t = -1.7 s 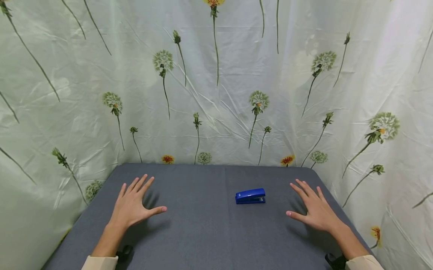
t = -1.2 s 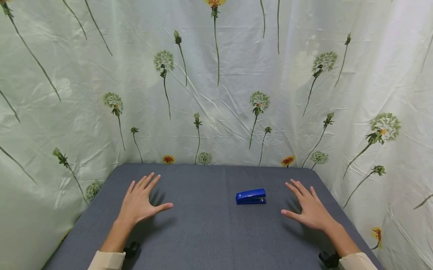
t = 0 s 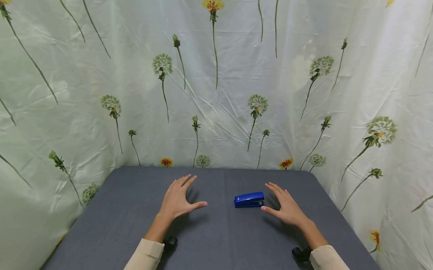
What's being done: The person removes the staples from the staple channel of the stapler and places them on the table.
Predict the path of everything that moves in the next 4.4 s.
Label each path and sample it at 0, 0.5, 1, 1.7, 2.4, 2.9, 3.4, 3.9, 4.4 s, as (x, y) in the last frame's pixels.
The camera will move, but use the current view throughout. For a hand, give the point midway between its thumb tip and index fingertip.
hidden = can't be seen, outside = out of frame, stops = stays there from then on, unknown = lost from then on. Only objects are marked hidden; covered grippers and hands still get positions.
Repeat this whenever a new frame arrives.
left hand: (198, 191) (213, 190) (230, 192) (248, 196) (255, 199) (254, 199) (254, 197) (250, 194) (244, 191)
right hand: (263, 198) (258, 199) (253, 200) stops

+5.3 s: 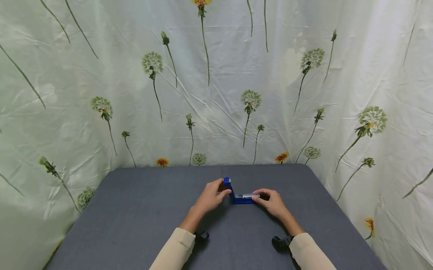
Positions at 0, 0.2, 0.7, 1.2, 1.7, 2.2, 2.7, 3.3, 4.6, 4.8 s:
left hand: (228, 191) (224, 192) (219, 195) (217, 196) (217, 197) (225, 190) (239, 198) (242, 200) (245, 196) (243, 196)

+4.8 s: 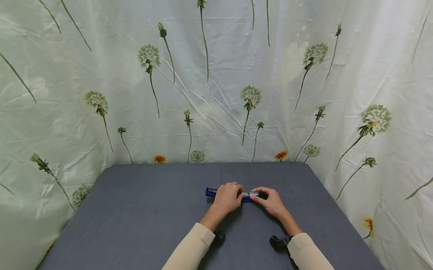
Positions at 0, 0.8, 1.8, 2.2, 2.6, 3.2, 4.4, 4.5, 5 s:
blue stapler: (244, 199) (238, 198) (235, 198) stops
silver strip of staples: (245, 194) (236, 192) (220, 186) (208, 186) (200, 188) (195, 195) (193, 199) stops
left hand: (242, 195) (234, 194) (216, 188) (205, 188) (196, 190) (191, 196) (188, 201) stops

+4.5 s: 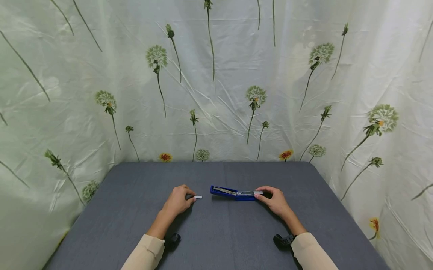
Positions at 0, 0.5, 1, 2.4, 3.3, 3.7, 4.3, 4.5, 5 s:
blue stapler: (238, 196) (238, 196) (238, 196) (243, 197) (223, 192) stops
left hand: (193, 199) (194, 198) (200, 188) (239, 189) (252, 197) (254, 197) (253, 195) stops

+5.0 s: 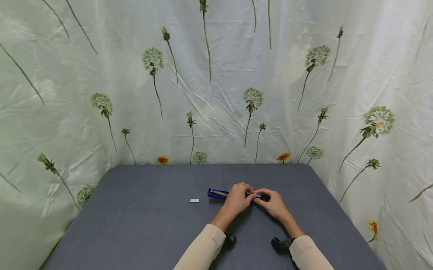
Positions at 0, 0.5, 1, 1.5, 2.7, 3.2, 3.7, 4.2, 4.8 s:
blue stapler: (223, 195) (223, 195) (223, 195) (245, 200) (236, 199) stops
silver strip of staples: (256, 195) (257, 194) (256, 194) (251, 192) (211, 184) (193, 187) (186, 195) (185, 199) (184, 200)
left hand: (253, 196) (254, 195) (252, 195) (248, 193) (207, 186) (188, 189) (181, 196) (179, 201) (178, 202)

